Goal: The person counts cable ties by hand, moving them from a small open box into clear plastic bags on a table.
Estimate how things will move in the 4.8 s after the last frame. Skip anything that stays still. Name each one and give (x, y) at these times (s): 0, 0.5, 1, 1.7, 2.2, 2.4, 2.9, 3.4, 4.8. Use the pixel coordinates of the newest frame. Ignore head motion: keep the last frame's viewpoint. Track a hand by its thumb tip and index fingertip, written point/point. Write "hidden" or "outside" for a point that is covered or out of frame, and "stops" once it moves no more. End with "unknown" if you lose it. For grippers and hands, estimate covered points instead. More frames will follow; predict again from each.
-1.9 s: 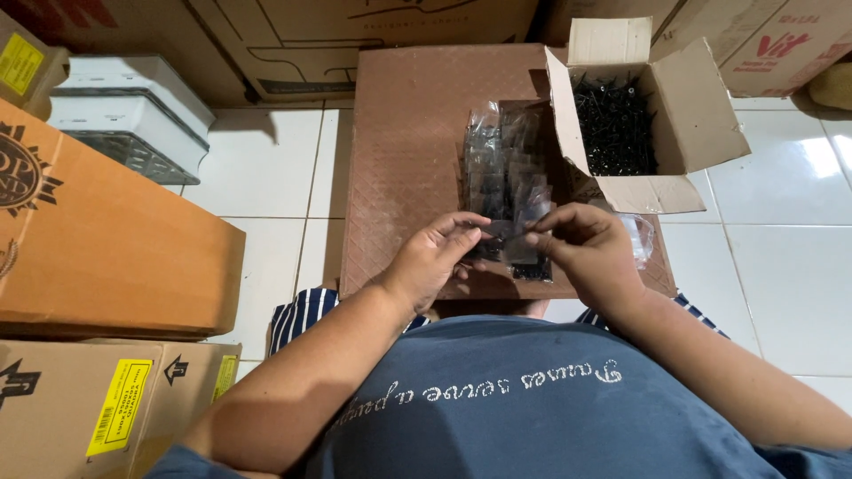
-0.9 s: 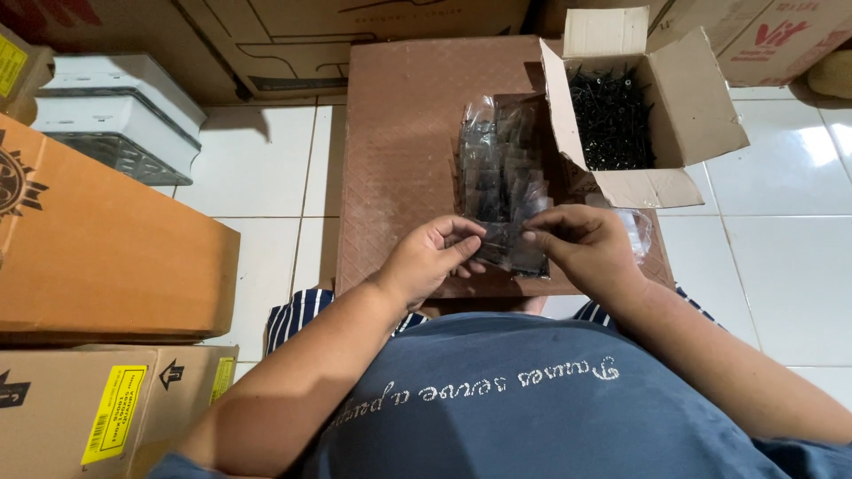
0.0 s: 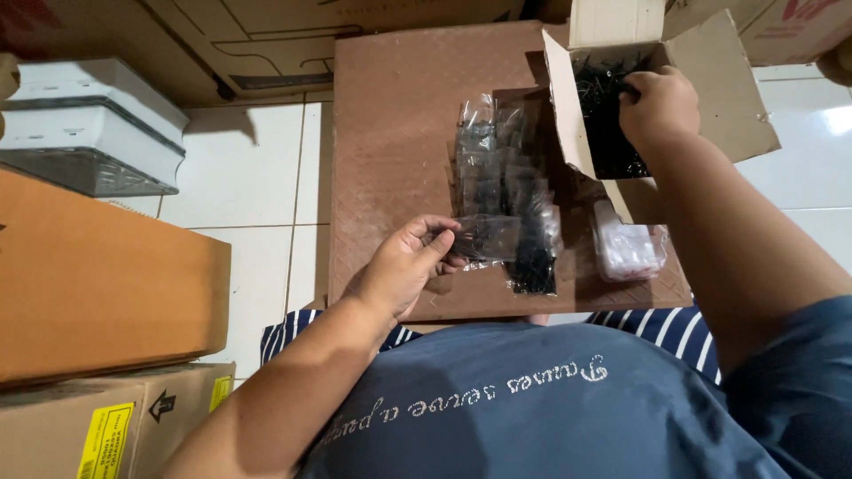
clear plastic bag with black cable ties: (485, 238) (482, 238) (484, 240) (481, 229) (494, 249) (495, 256) (491, 262) (499, 247) (501, 265)
few black cable ties: hidden hidden (652, 92) (607, 172) (511, 235) (505, 242) (504, 252) (543, 231) (513, 253)
left hand: (450, 237)/(456, 229) (449, 238)/(453, 230) (449, 240)/(455, 231) (446, 233)/(449, 223) (464, 247)/(472, 232) (469, 251)/(478, 233) (474, 249)/(479, 238) (455, 237)/(462, 231) (475, 253)/(484, 243)
right hand: (627, 95)/(624, 81) (623, 109)/(624, 107) (659, 93)/(656, 88) (614, 181)/(626, 164) (512, 242)/(526, 223) (508, 250)/(519, 232) (502, 262)/(509, 247) (554, 242)/(561, 225) (520, 270)/(522, 259)

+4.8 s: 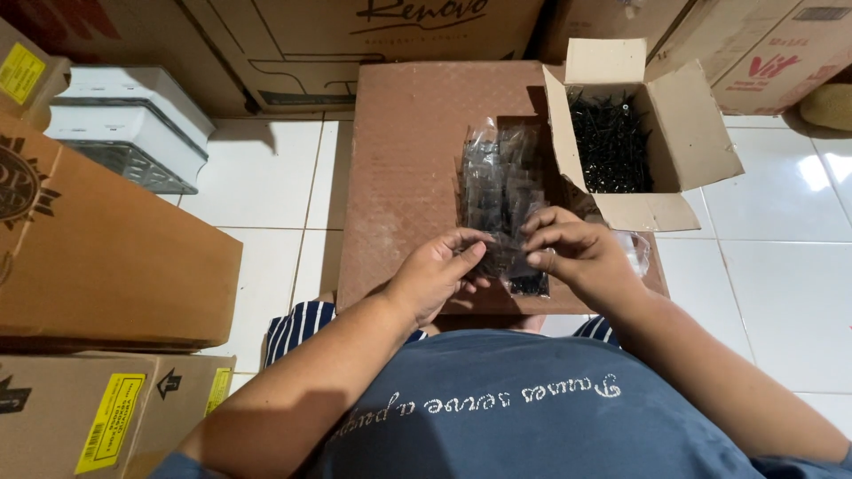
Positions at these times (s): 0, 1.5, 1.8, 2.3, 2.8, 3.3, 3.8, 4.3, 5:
clear plastic bag with black cable ties: (506, 259) (510, 271) (511, 271) (493, 250) (490, 254) stops
left hand: (483, 249)/(491, 243) (489, 260)/(493, 251) (490, 262)/(493, 253) (471, 247)/(475, 237) (467, 250)/(471, 241) stops
right hand: (523, 263)/(526, 253) (512, 277)/(511, 259) (513, 269)/(517, 256) (633, 167)/(633, 157) (628, 155)/(625, 144) (622, 154)/(621, 147) (619, 156)/(622, 144) (622, 156)/(624, 143) (636, 139)/(644, 138)

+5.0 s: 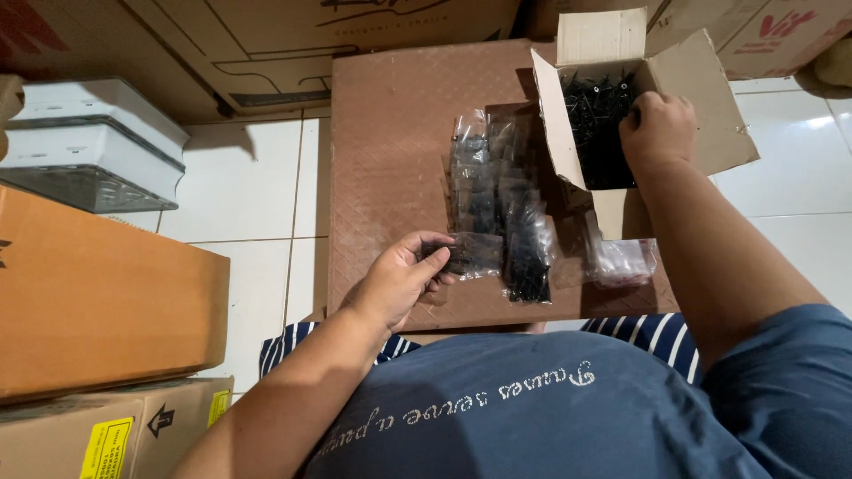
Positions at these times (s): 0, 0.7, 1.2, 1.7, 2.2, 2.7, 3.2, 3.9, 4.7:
clear plastic bag with black cable ties: (473, 253) (476, 251) (474, 250) (470, 245) (470, 252) (484, 273) (486, 277) (495, 289) (474, 258)
few black cable ties: hidden hidden hidden (640, 108) (532, 235) (513, 253) (516, 244) (506, 267) (536, 243)
left hand: (446, 255)/(450, 244) (449, 250)/(453, 241) (447, 252)/(450, 241) (442, 247)/(446, 238) (437, 241)/(447, 233) (454, 258)/(461, 253) (463, 268)/(468, 258) (470, 272)/(474, 264) (442, 245)/(451, 238)
right hand: (631, 114)/(640, 111) (625, 122)/(623, 111) (623, 128)/(623, 125) (646, 117)/(640, 113) (552, 254)/(555, 242) (522, 266)/(521, 253) (521, 269)/(524, 247) (508, 288)/(509, 260) (551, 259)/(551, 238)

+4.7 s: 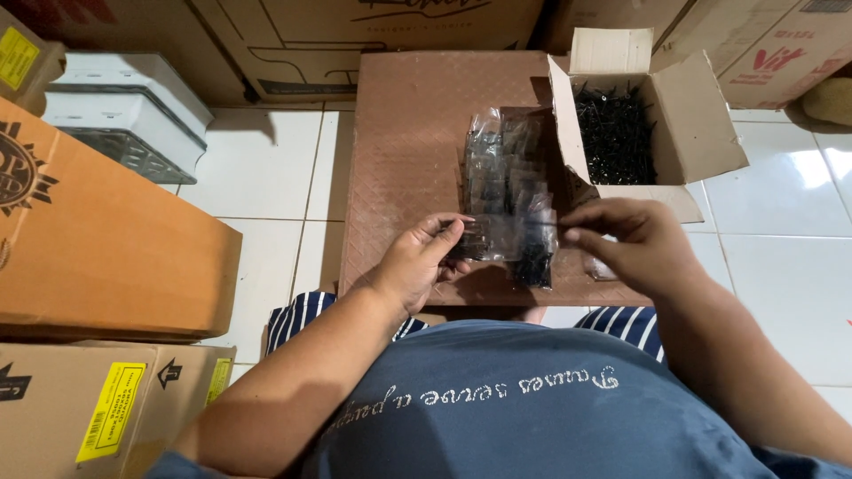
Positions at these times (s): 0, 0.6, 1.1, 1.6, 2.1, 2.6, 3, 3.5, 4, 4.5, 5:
few black cable ties: (549, 225) (520, 240) (508, 238) hidden hidden hidden hidden hidden hidden hidden hidden
left hand: (461, 223)/(468, 220) (474, 232)/(482, 228) (476, 237)/(482, 226) (475, 237)/(480, 224) (500, 280)/(500, 249) (499, 278)/(498, 242) (499, 277)/(501, 236) (498, 277)/(497, 233) (495, 260)/(487, 236) (476, 275)/(475, 248) (489, 302)/(486, 268)
right hand: (561, 240)/(562, 221) (526, 256)/(531, 239) (507, 254)/(516, 239) (537, 237)/(506, 219) (520, 236)/(514, 235) (512, 263)/(505, 246) (508, 267)/(501, 239) (518, 246)/(516, 231) (493, 255)/(492, 231) (510, 251)/(509, 240) (508, 254)/(513, 219)

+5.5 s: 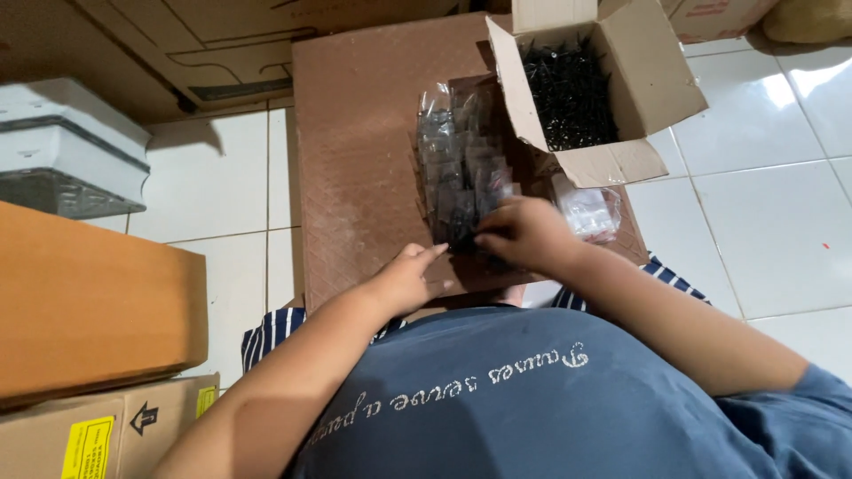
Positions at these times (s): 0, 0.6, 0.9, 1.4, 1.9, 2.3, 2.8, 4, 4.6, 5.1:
empty clear plastic bag: hidden (566, 215) (524, 240) (466, 244) (462, 243) (461, 223) (438, 198) (444, 248) (442, 259) (448, 243)
left hand: (452, 282)/(444, 249) (447, 281)/(444, 251) (455, 277)/(462, 235) (449, 249)/(451, 246) (441, 245)/(443, 241) (414, 220)/(422, 212) (407, 224)/(385, 198) (441, 240)/(439, 244) (441, 245)/(439, 237) (440, 250)/(436, 238)
right hand: (481, 241)/(479, 230) (573, 246)/(551, 223) (537, 241)/(532, 230) (585, 200)/(583, 155) (602, 168)/(588, 158) (500, 226)/(497, 165) (473, 208)/(473, 186) (465, 245)/(458, 235) stops

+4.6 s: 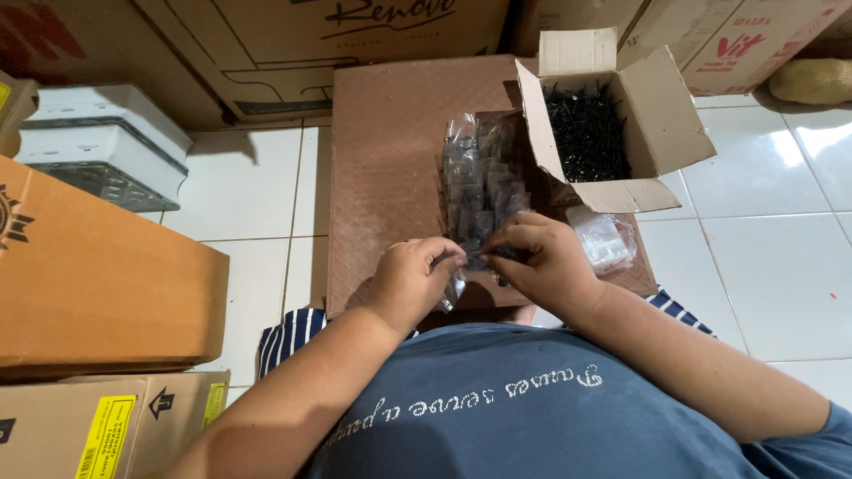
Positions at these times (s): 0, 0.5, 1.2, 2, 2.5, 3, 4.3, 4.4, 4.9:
empty clear plastic bag: (465, 271) (472, 257) (468, 253) (470, 253) (467, 255) (465, 255) (468, 266) (466, 267) (474, 254)
left hand: (464, 258)/(463, 251) (463, 264)/(460, 252) (461, 257)/(455, 244) (458, 259)/(456, 244) (464, 261)/(461, 246) (463, 267)/(466, 243) (465, 286)/(485, 253) (470, 285)/(485, 255) (464, 273)/(467, 251)
right hand: (487, 258)/(485, 248) (488, 257)/(486, 248) (487, 260)/(490, 245) (482, 256)/(493, 237) (484, 261)/(482, 251) (478, 263)/(475, 244) (478, 281)/(465, 274) (483, 282)/(469, 274) (487, 255)/(477, 240)

